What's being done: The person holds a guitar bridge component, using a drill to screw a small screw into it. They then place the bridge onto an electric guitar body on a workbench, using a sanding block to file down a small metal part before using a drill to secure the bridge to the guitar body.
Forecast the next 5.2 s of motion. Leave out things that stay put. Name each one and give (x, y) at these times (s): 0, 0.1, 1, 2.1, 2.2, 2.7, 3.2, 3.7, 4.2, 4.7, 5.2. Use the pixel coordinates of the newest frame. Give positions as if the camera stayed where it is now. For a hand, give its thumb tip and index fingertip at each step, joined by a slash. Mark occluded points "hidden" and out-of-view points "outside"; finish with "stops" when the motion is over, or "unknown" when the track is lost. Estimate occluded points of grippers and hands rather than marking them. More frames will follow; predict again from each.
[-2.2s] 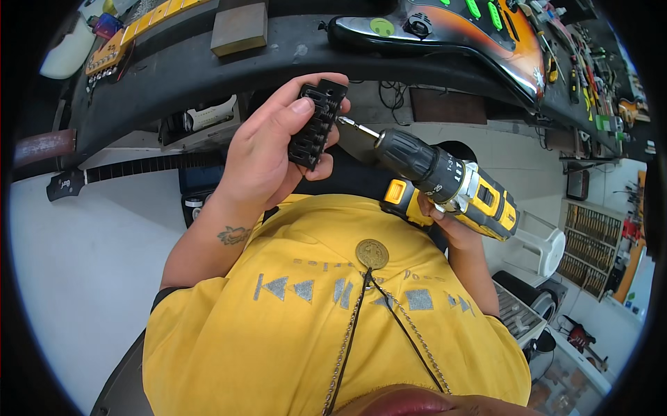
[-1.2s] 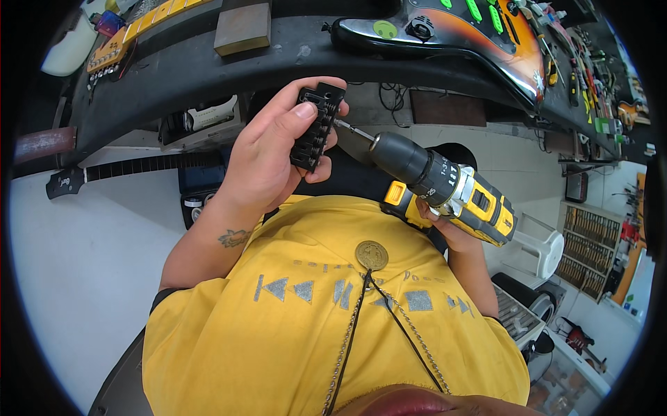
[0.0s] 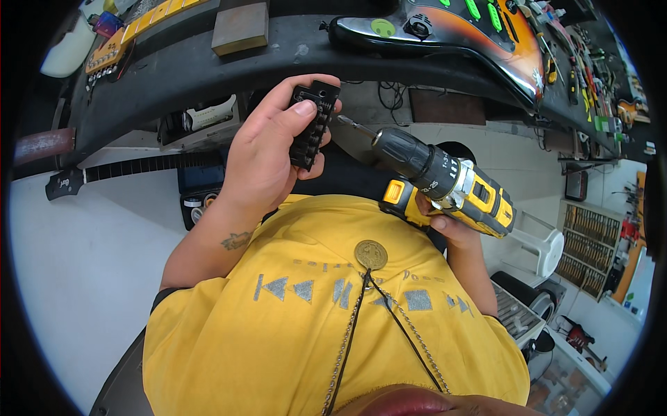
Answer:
right hand: (431, 221)/(436, 172) (431, 223)/(435, 174) (424, 219)/(436, 170) (418, 211)/(432, 174) (417, 211)/(432, 174) (435, 223)/(441, 171) (423, 208)/(434, 173) (421, 211)/(433, 175) (422, 207)/(429, 183) (424, 211)/(432, 174) (432, 216)/(440, 171)

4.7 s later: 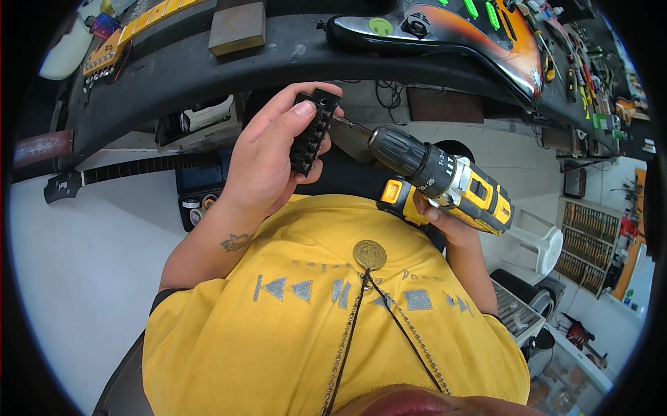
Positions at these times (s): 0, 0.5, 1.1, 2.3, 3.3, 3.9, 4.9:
black guitar bridge: (314, 131) (309, 121) (322, 109) (322, 128) (334, 135) (368, 156) (493, 92)
yellow and black cordless drill: (446, 181) (442, 178) (580, 220) (565, 134) (571, 82) stops
left hand: (306, 103)/(335, 91) (297, 90)/(324, 83) (276, 65)/(336, 70) (316, 106)/(330, 108) (334, 127)/(341, 122) (360, 159)/(374, 135) (418, 141)/(430, 93)
right hand: (423, 210)/(430, 173) (431, 215)/(438, 170) (579, 210)/(582, 192) (567, 148)/(578, 141) (594, 97)/(599, 89) (543, 402)/(545, 394) (486, 123)/(499, 53)

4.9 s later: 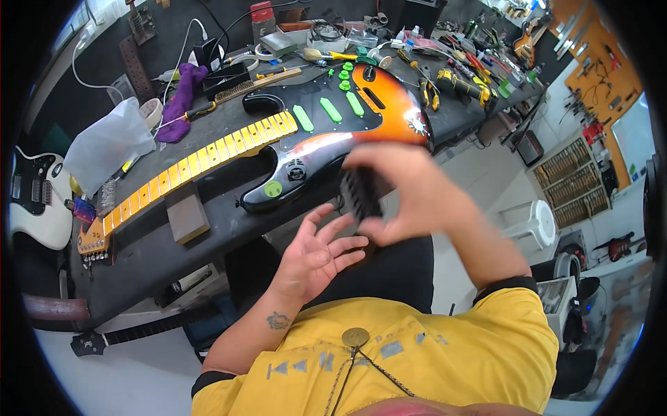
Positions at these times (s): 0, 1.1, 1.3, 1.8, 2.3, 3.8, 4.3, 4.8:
black guitar bridge: (361, 194) (374, 99) stops
bunch of silver springs: hidden hidden hidden hidden (217, 86) (210, 128) stops
left hand: (333, 256)/(335, 208) (333, 258)/(335, 253) (333, 258)/(336, 253) (339, 261)/(339, 258) stops
right hand: (375, 213)/(355, 155) (377, 112)/(368, 88) (375, 112)/(364, 87) (302, 83)/(295, 70) (233, 83)/(220, 85) (241, 79)/(239, 76) (252, 70)/(253, 61) (239, 64)/(244, 53)

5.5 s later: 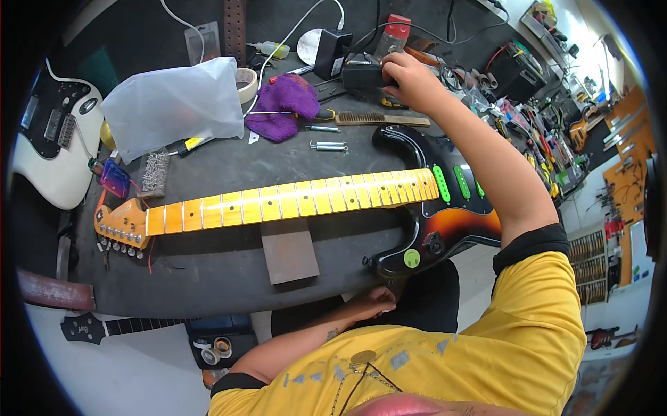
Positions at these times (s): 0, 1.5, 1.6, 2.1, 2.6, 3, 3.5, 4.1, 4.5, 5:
grey sanding block: (290, 253) (286, 245) (283, 255) (263, 332) (254, 354) (255, 358) (274, 371) (280, 361) (277, 356) (277, 368)
left hand: (396, 306)/(393, 303) (292, 270)/(273, 240) (291, 282)/(267, 254) (238, 360)/(238, 287) (220, 377)/(239, 314) (230, 385)/(234, 319) (255, 404)/(243, 325) (266, 391)/(249, 315) (254, 383)/(252, 313) (260, 401)/(254, 322)
right hand: (389, 90)/(389, 77) (489, 246)/(482, 249) (462, 267)/(459, 268) (320, 322)/(335, 313) (274, 354)/(295, 349) (275, 362)/(293, 357) (304, 351)/(307, 343) (296, 354)/(308, 347) (313, 402)/(323, 393) (306, 364)/(311, 357)

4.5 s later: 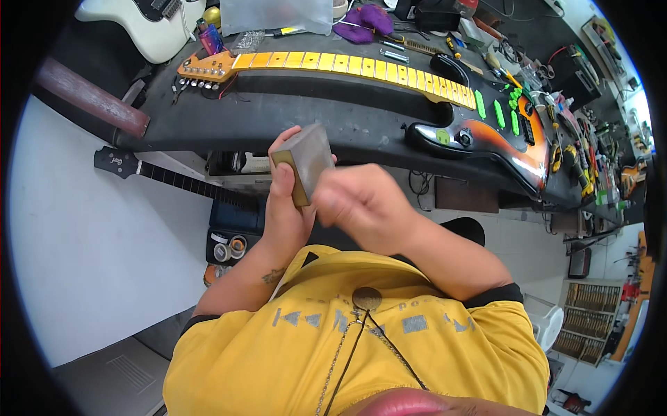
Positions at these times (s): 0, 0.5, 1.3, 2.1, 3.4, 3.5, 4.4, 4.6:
grey sanding block: (303, 163) (299, 163) (304, 162) (310, 168) (311, 167) (314, 158) (319, 156) (324, 160)
left hand: (272, 163)/(299, 128) (270, 169)/(299, 125) (276, 165)/(299, 126) (286, 181)/(305, 130) (306, 177)/(298, 124) (304, 182)/(298, 127) (290, 164)/(314, 117) (298, 166)/(321, 122)
right hand: (317, 201)/(329, 208) (325, 180)/(333, 176) (333, 178)/(334, 182) (328, 193)/(340, 191) (339, 166)/(346, 164) (333, 179)/(345, 176) (372, 162)/(369, 155) (350, 167)/(357, 161)

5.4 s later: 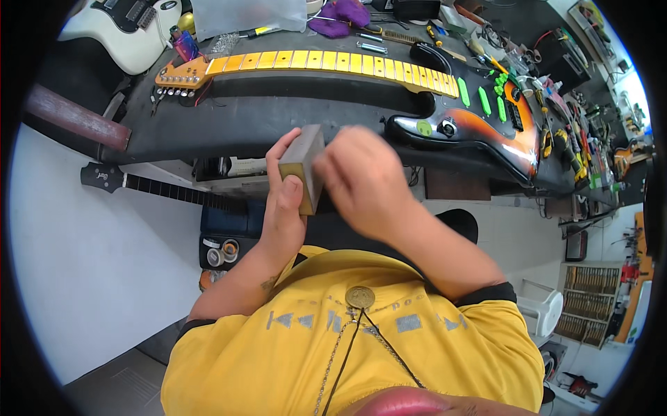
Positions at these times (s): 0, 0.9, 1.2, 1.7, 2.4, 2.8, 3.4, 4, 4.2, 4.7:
yellow and black cordless drill: (569, 151) (569, 151) (569, 151) (569, 151) (569, 151) (569, 151) (569, 151) (566, 155) (565, 152) (602, 152)
grey sanding block: (302, 166) (305, 168) (303, 165) (289, 158) (286, 136) (288, 111) (435, 111) hidden hidden hidden
small metal screw: hidden hidden hidden (355, 164) (456, 264) (561, 127) (518, 172) (505, 109) (502, 98) (499, 100)
left hand: (285, 182)/(294, 134) (287, 181)/(295, 129) (284, 175)/(293, 128) (257, 159)/(283, 124) (267, 152)/(265, 105) (289, 126)/(277, 88) (512, 176)/(522, 167) (500, 85)/(498, 84) (499, 95)/(500, 91) (498, 102)/(500, 97)
right hand: (325, 160)/(338, 159) (325, 168)/(332, 166) (321, 158)/(331, 163) (369, 149)/(345, 166) (479, 262)/(469, 239) (560, 134)/(560, 134) (530, 177)/(526, 177) (565, 153)/(569, 145) (566, 151)/(568, 143) (601, 141)/(599, 144)

